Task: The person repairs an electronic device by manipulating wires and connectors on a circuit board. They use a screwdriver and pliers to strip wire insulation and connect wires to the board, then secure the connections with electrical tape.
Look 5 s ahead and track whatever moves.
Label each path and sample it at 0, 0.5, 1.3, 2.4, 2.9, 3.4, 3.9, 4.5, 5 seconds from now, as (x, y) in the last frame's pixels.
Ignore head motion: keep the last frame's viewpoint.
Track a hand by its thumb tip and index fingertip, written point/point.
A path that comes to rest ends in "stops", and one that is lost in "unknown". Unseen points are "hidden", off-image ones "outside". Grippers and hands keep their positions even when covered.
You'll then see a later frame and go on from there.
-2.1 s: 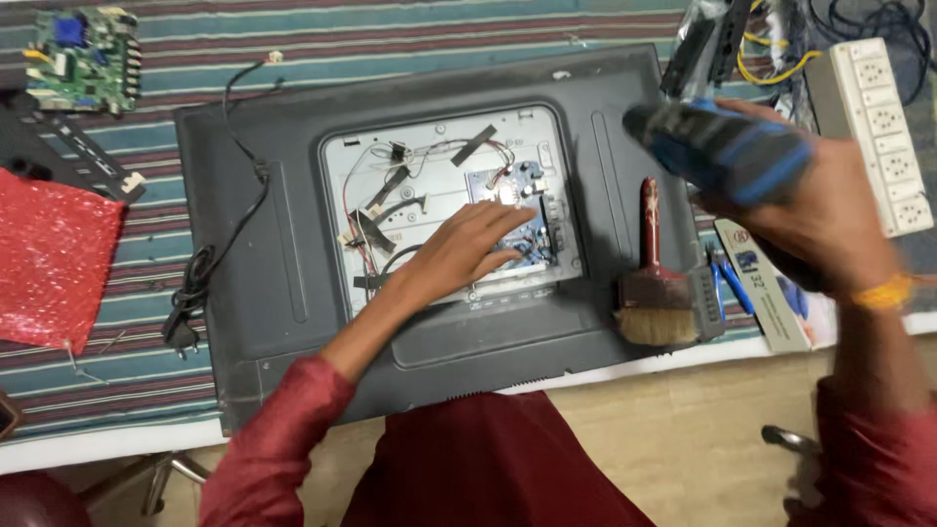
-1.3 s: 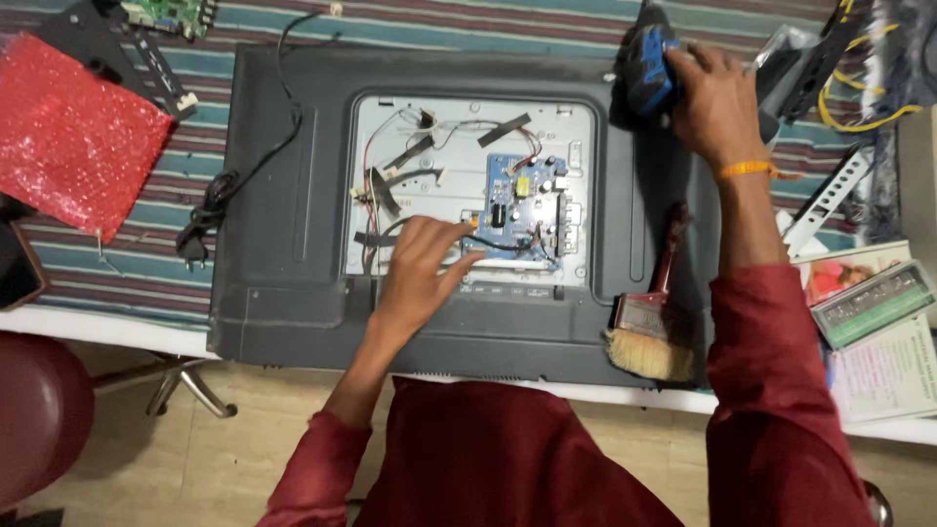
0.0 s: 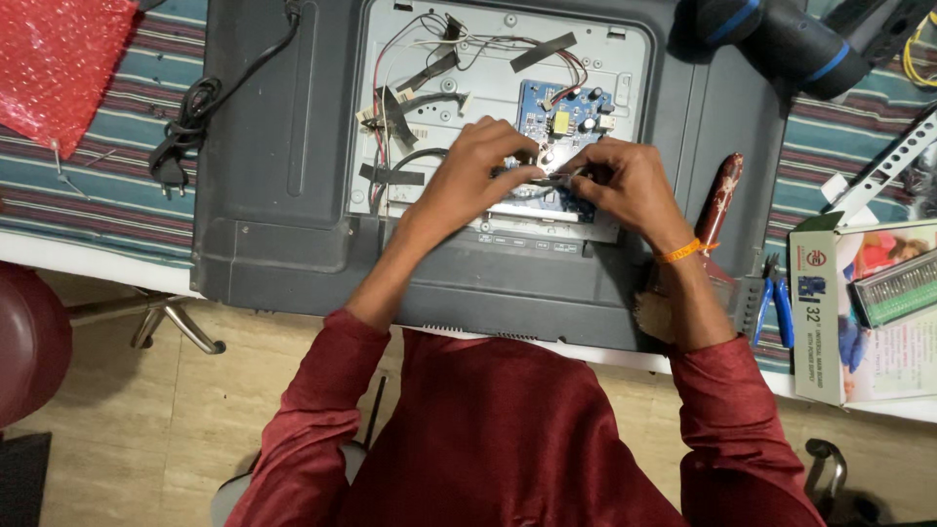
thick black display cable: (545, 177) (527, 191) (527, 204) (463, 174) (463, 179) (474, 200) stops
red, black and white wires with white plug: (548, 104) (548, 104) (548, 104) (548, 104) (548, 104) (557, 122) (580, 59) (608, 59) (607, 118)
left hand: (540, 176)/(533, 159) (517, 205)/(517, 183) (520, 219)/(521, 199) (555, 227)/(547, 177) (558, 236)/(553, 183) (511, 201)/(505, 167) (417, 235)/(412, 213) (417, 226)/(412, 207) (419, 223)/(413, 203)
right hand: (573, 184)/(567, 169) (580, 184)/(567, 167) (578, 190)/(560, 171) (590, 181)/(577, 157) (568, 196)/(575, 179) (584, 131)/(578, 105) (583, 67)/(583, 48) (623, 53)/(608, 57) (618, 137)/(612, 127)

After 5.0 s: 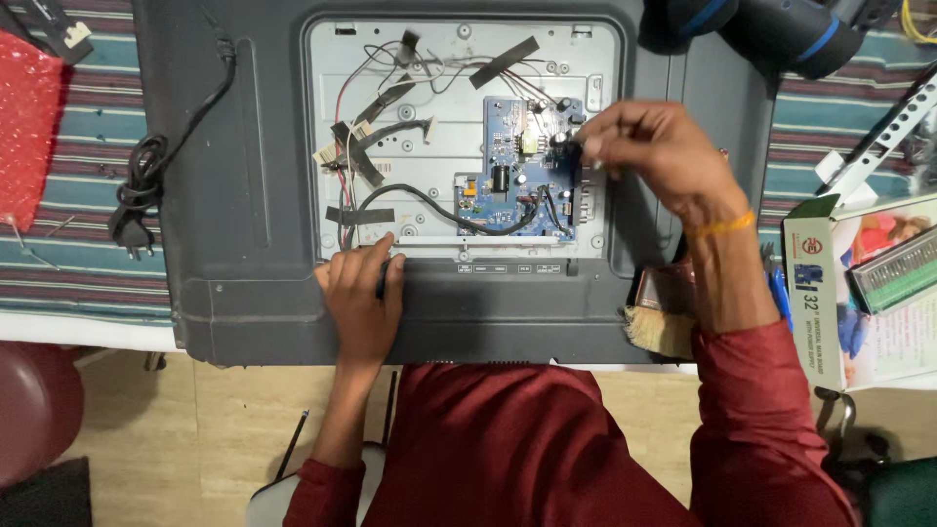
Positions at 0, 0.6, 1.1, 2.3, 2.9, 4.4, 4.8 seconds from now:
red, black and white wires with white plug: (580, 145) (571, 204) (604, 142) (659, 112) (579, 210) (560, 224) (559, 225)
left hand: (400, 257)/(391, 237) (399, 259)/(391, 239) (439, 178)/(430, 147) (465, 92)/(465, 69) (483, 96)/(479, 69) (442, 298)/(440, 282) (443, 298)/(440, 281)
right hand: (594, 148)/(587, 137) (582, 207)/(567, 191) (609, 125)/(598, 134) (655, 117)/(647, 96) (591, 206)/(585, 193) (567, 230)/(568, 217) (565, 230)/(561, 221)

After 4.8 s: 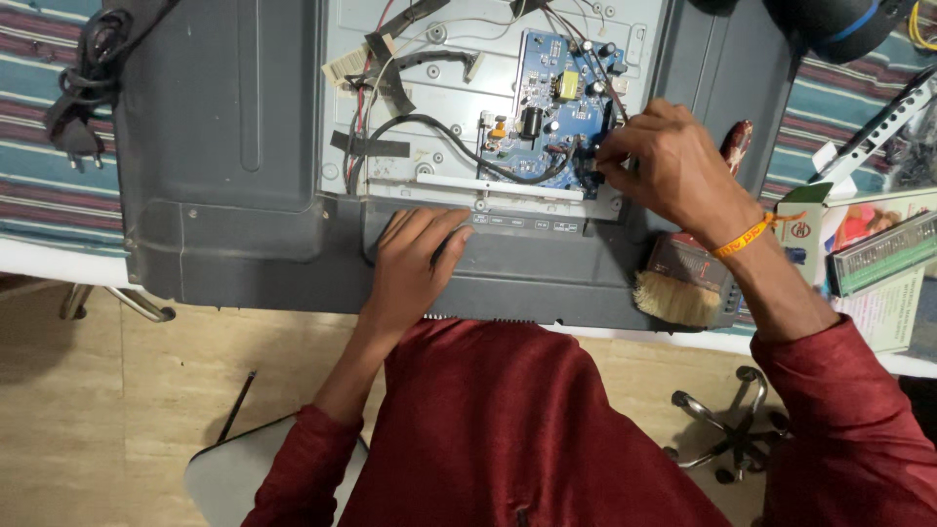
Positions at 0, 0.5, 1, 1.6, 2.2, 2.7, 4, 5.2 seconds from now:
red, black and white wires with white plug: (599, 164) (606, 144) (566, 136) (545, 105) (568, 139) (587, 166) stops
left hand: (467, 231)/(466, 213) (475, 225)/(472, 208) (532, 135)/(584, 87) (545, 42)/outside (487, 75)/(539, 53) (489, 92)/(536, 31) outside outside
right hand: (608, 170)/(605, 159) (612, 162)/(614, 159) (589, 132)/(600, 107) (569, 79)/(574, 58) (554, 128)/(540, 79) outside (599, 12)/outside (599, 7)/outside

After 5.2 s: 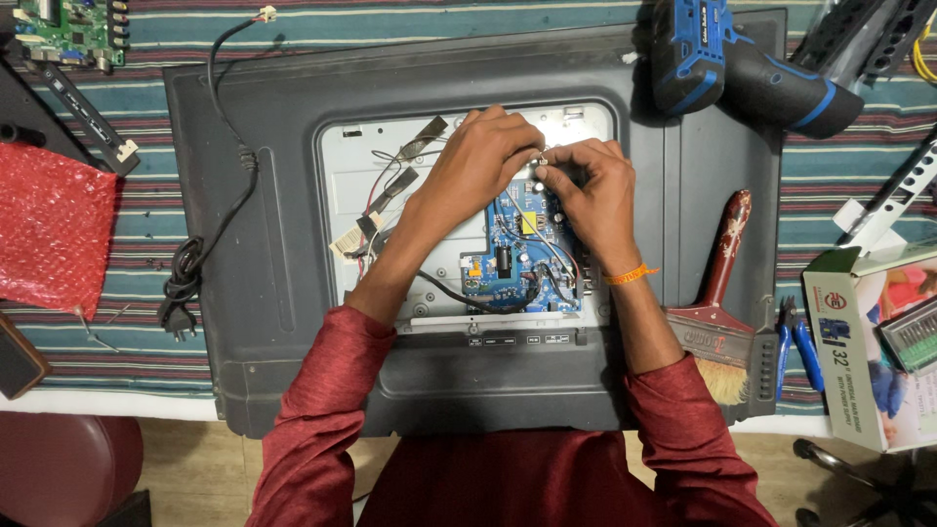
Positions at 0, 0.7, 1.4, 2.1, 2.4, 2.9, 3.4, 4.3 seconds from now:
left hand: (537, 154)/(537, 147) (535, 155)/(536, 147) (533, 153)/(532, 144) (531, 155)/(532, 145) (531, 156)/(532, 147) (528, 156)/(528, 148) (539, 156)/(544, 142) (434, 400)/(431, 379)
right hand: (538, 171)/(546, 159) (536, 173)/(546, 162) (557, 166)/(548, 154) (539, 169)/(545, 161) (541, 169)/(546, 160) (535, 164)/(541, 151) (563, 146)/(558, 148) (494, 512)/(490, 490)

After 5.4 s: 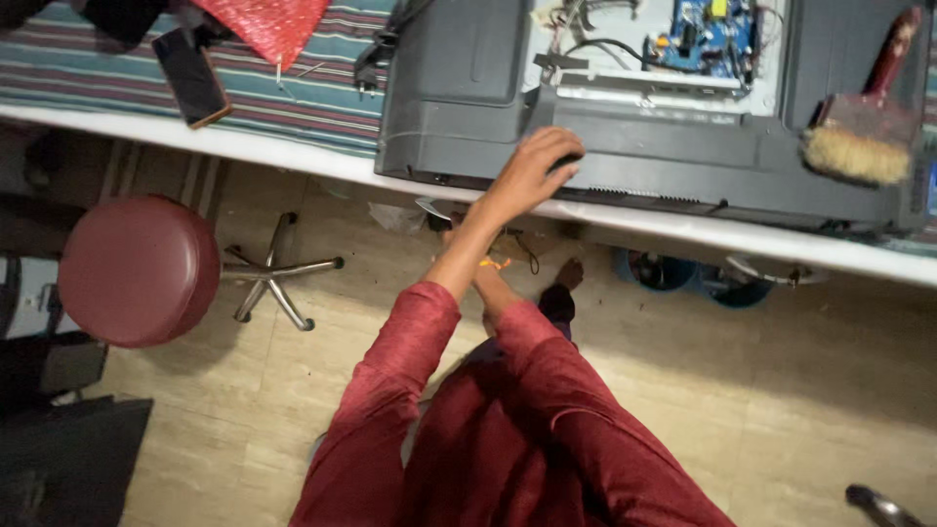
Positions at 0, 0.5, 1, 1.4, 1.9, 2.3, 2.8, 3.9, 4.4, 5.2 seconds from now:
wooden drawer with grey front: (447, 209) (461, 258) (448, 312) (448, 312) (448, 312) hidden hidden hidden hidden hidden
blue precision craft knife: hidden hidden (507, 255) (539, 261) outside (922, 26) outside outside outside outside
left hand: (581, 165)/(584, 145) (586, 168)/(601, 153) (583, 170)/(598, 154) (582, 167)/(596, 156) (646, 115)/(649, 108) outside outside outside outside outside
right hand: (431, 257)/(436, 238) (501, 282)/(502, 272) (497, 257)/(511, 249) (549, 265)/(551, 254) outside (907, 19)/(905, 25) outside outside outside outside

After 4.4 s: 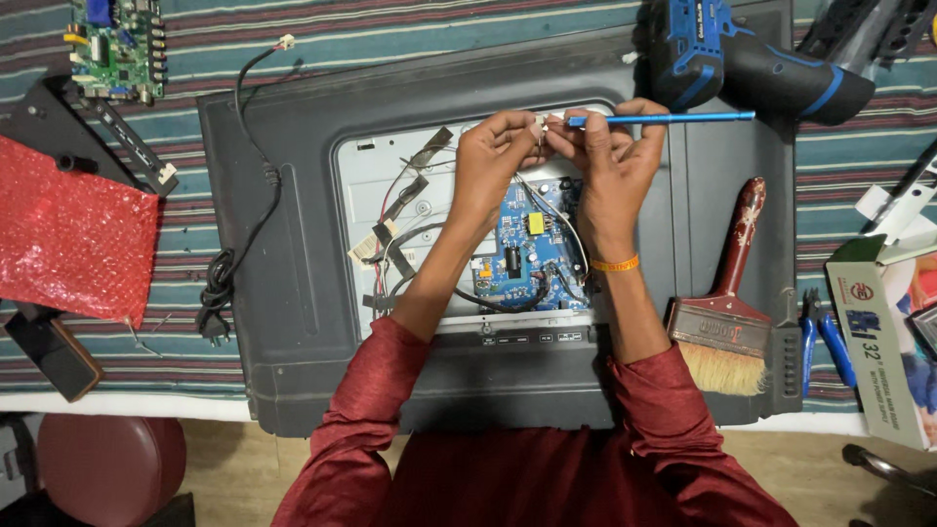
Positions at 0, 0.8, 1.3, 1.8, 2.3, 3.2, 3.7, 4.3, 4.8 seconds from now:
thin wires with small white connector: (540, 126) (541, 125) (543, 127) (540, 130) (540, 131) (518, 123) (529, 124) (534, 134) (537, 139)
blue precision craft knife: (654, 119) (656, 116) (659, 121) (648, 112) (641, 110) (555, 133) (561, 141) stops
left hand: (536, 127)/(541, 117) (536, 130)/(540, 125) (538, 131)/(544, 126) (534, 132)/(541, 127) (536, 133)/(544, 130) (513, 127)/(519, 122) (520, 130)/(530, 106) (525, 136)/(536, 124) (529, 142)/(538, 131)
right hand: (597, 113)/(616, 110) (595, 107)/(620, 105) (596, 113)/(619, 111) (597, 108)/(612, 110) (596, 112)/(607, 108) (527, 125)/(540, 116) (537, 125)/(550, 120) (539, 131)/(559, 121) (537, 135)/(559, 131)

